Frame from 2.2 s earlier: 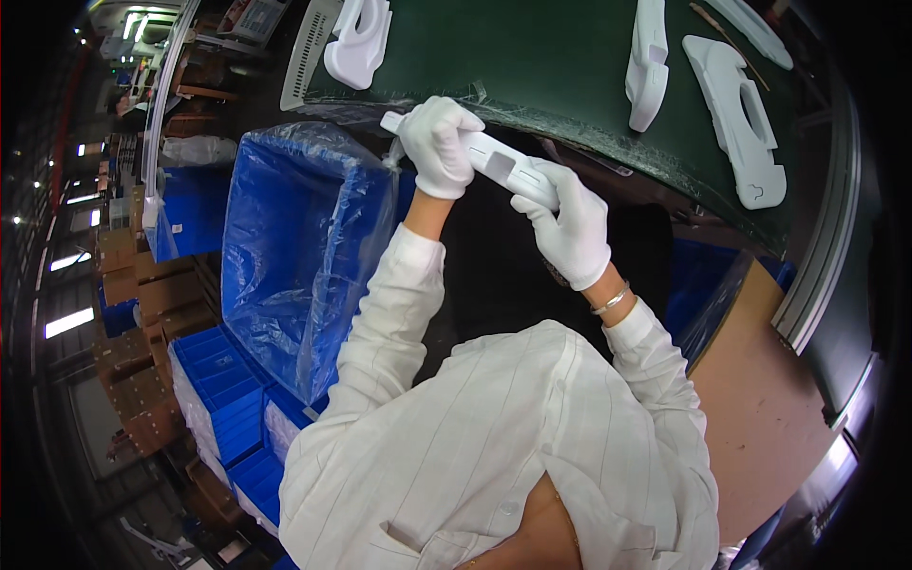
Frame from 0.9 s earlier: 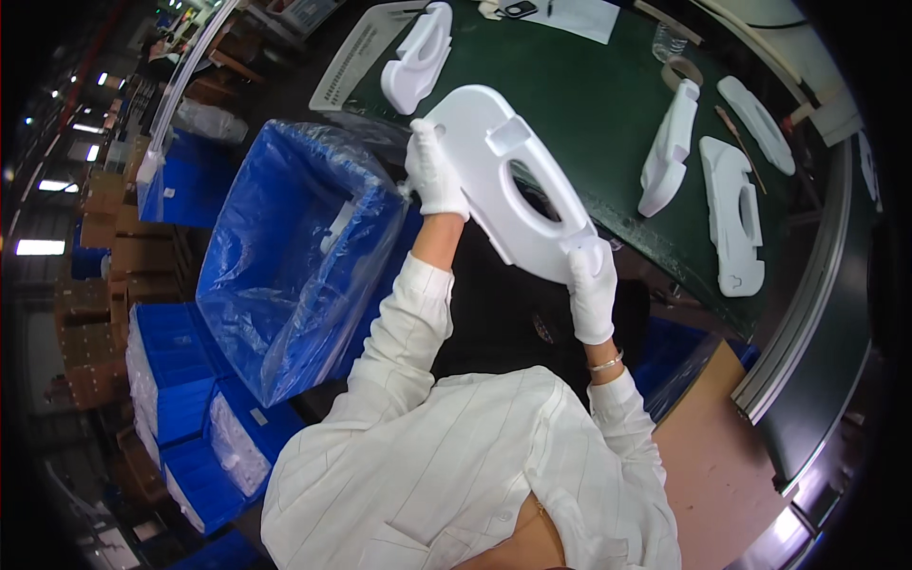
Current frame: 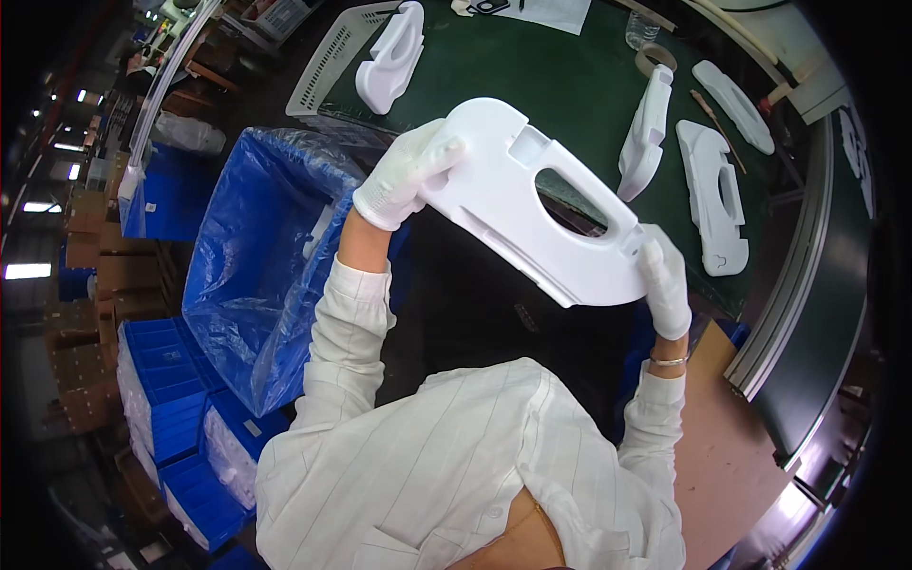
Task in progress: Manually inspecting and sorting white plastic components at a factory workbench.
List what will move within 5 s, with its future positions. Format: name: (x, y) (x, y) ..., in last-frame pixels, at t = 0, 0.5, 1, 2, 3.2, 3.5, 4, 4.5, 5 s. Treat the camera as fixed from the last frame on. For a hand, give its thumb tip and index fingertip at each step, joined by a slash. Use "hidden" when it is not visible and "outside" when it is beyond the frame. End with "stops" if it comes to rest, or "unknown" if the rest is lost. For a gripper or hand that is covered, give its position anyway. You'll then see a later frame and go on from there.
white plastic handle assembly: (530, 207) (467, 95) (585, 111) (647, 76) stops
white plastic handle assembly: (712, 197) (712, 197) (710, 190) (699, 212) (631, 233) (623, 240) (598, 258) (582, 248) (573, 258)
left hand: (462, 150)/(474, 131) (384, 139)/(393, 110) (582, 166)/(555, 137) (639, 199)/(659, 151) (603, 214)/(604, 165) (609, 226)/(606, 161) (583, 209)/(600, 172) (577, 208)/(586, 171) (557, 206)/(573, 179)
right hand: (642, 243)/(623, 239) (695, 227)/(678, 221) (682, 195)/(715, 185) (730, 257)/(704, 220) (645, 218)/(690, 179) (638, 205)/(673, 168) (629, 211)/(643, 171) (614, 214)/(624, 179) (594, 224)/(613, 183)

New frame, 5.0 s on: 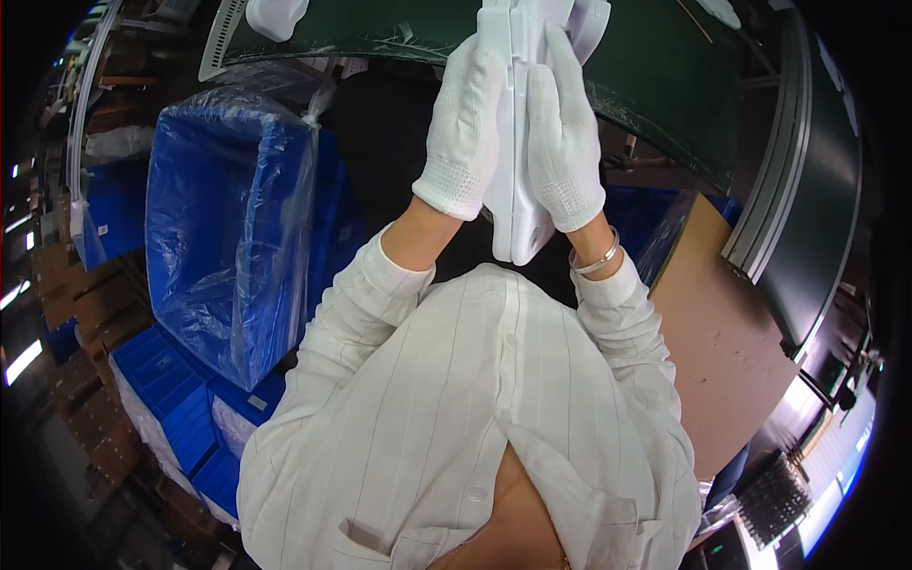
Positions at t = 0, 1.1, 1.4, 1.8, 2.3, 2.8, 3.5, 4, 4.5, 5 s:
white plastic handle assembly: (517, 121) (513, 112) (510, 113) (511, 113) (506, 125) (506, 131) (507, 117) (523, 111) (536, 108) (499, 83)
left hand: (478, 57)/(498, 33) (477, 80)/(478, 47) (461, 78)/(479, 46) (460, 75)/(478, 44) (455, 74)/(480, 50) (454, 68)/(476, 47) (478, 75)/(487, 49) (501, 126)/(491, 76) (509, 137)/(476, 74) (477, 87)/(434, 63)
right hand: (535, 77)/(552, 33) (519, 85)/(564, 54) (514, 83)/(562, 41) (514, 86)/(564, 45) (518, 76)/(550, 42) (520, 73)/(559, 35) (520, 84)/(544, 42) (607, 39)/(605, 13) outside/(610, 31) outside/(581, 2)

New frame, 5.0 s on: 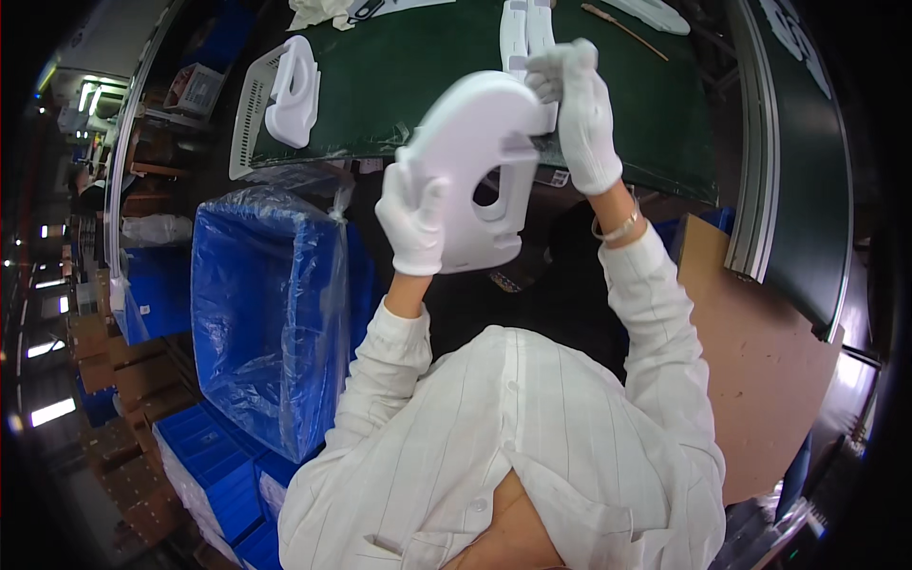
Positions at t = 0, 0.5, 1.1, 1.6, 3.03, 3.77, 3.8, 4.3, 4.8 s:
white plastic handle assembly: (475, 171) (470, 164) (431, 166) (413, 172) (404, 181) (402, 184) (400, 182) (374, 181) (391, 185)
left hand: (454, 180)/(423, 163) (439, 194)/(408, 164) (359, 187)/(376, 149) (312, 124)/(373, 132) (345, 144)/(356, 151) (388, 150)/(400, 161) (403, 156)/(411, 165) (443, 163)/(431, 181) (380, 148)/(380, 166)
right hand: (572, 55)/(522, 80) (554, 88)/(508, 132) (457, 182)/(463, 146) (442, 221)/(466, 183) (449, 220)/(460, 182) (435, 213)/(441, 179) stops

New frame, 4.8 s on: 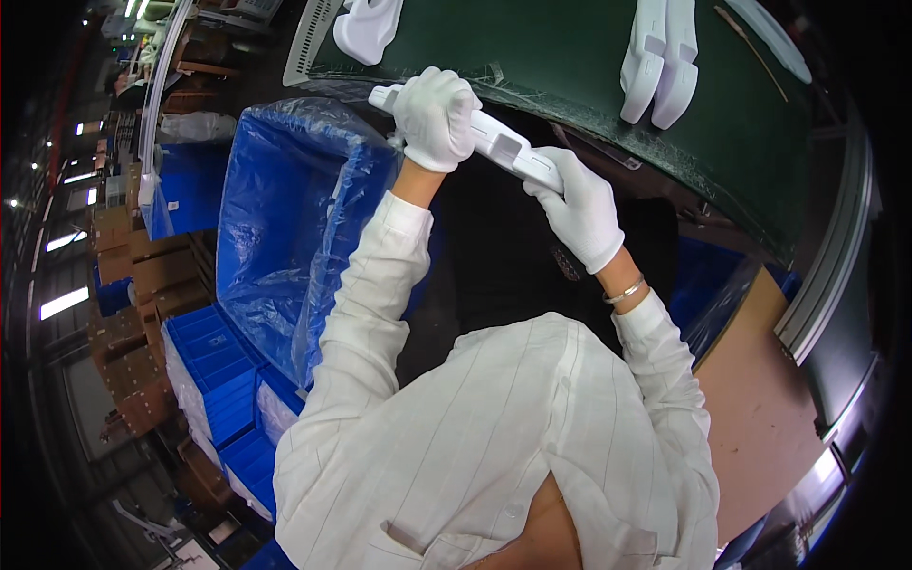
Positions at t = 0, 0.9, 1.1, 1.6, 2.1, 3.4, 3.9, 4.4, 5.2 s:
white plastic handle assembly: (479, 135) (479, 116) (479, 113) (490, 119) (492, 126) (475, 142) outside outside (401, 6)
left hand: (478, 91)/(469, 109) (452, 49)/(464, 76) (460, 53)/(465, 77) (472, 75)/(460, 82) (462, 81)/(457, 85) (493, 175)/(468, 149) (395, 8)/outside outside (493, 38)/(518, 55)
right hand: (525, 184)/(535, 149) (807, 353)/(809, 343) (821, 455)/(824, 450) (583, 144)/(590, 125) (677, 173)/(669, 190) (494, 235)/(521, 237) (736, 281)/(729, 284) (728, 193)/(729, 205) (774, 142)/(680, 101)

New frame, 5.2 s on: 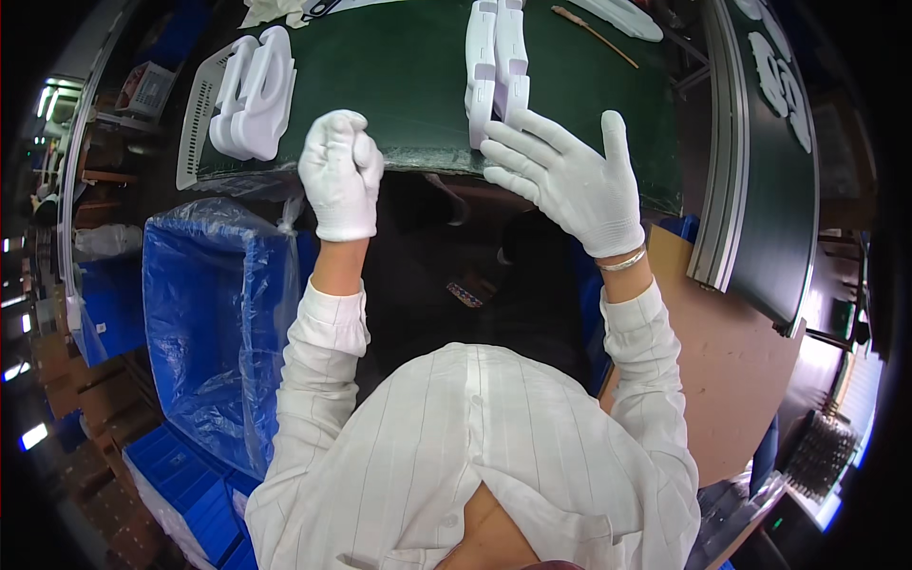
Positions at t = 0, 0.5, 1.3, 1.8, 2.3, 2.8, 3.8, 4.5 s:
left hand: (334, 118)/(359, 126) (517, 169)/(521, 149) (436, 170)/(440, 145) (350, 207)/(351, 188) (489, 240)/(490, 215) (502, 239)/(501, 217) (704, 299)/(711, 265) (711, 123)/(706, 120)
right hand: (613, 112)/(512, 115) (527, 160)/(472, 163) (519, 166)/(512, 171) (697, 250)/(692, 258) (681, 354)/(688, 329) (745, 394)/(752, 380) (787, 359)/(736, 288) (778, 358)/(756, 307)

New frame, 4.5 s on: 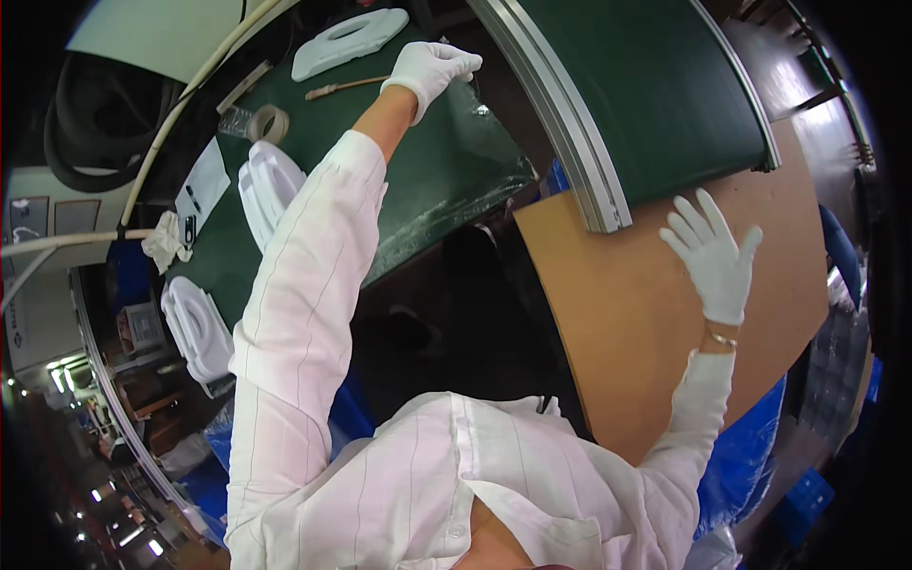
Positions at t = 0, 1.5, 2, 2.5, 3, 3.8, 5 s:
white plastic half shell: (309, 66) (309, 66) outside outside outside hidden outside
white plastic half shell: hidden hidden outside outside outside (732, 25) outside
left hand: (478, 64)/(475, 64) (464, 172)/(456, 146) (483, 81)/(456, 55) (476, 94)/(472, 78) (479, 91)/(474, 77) outside outside
right hand: (761, 230)/(695, 192) (670, 148)/(668, 183) outside outside outside (720, 65)/(755, 62) outside

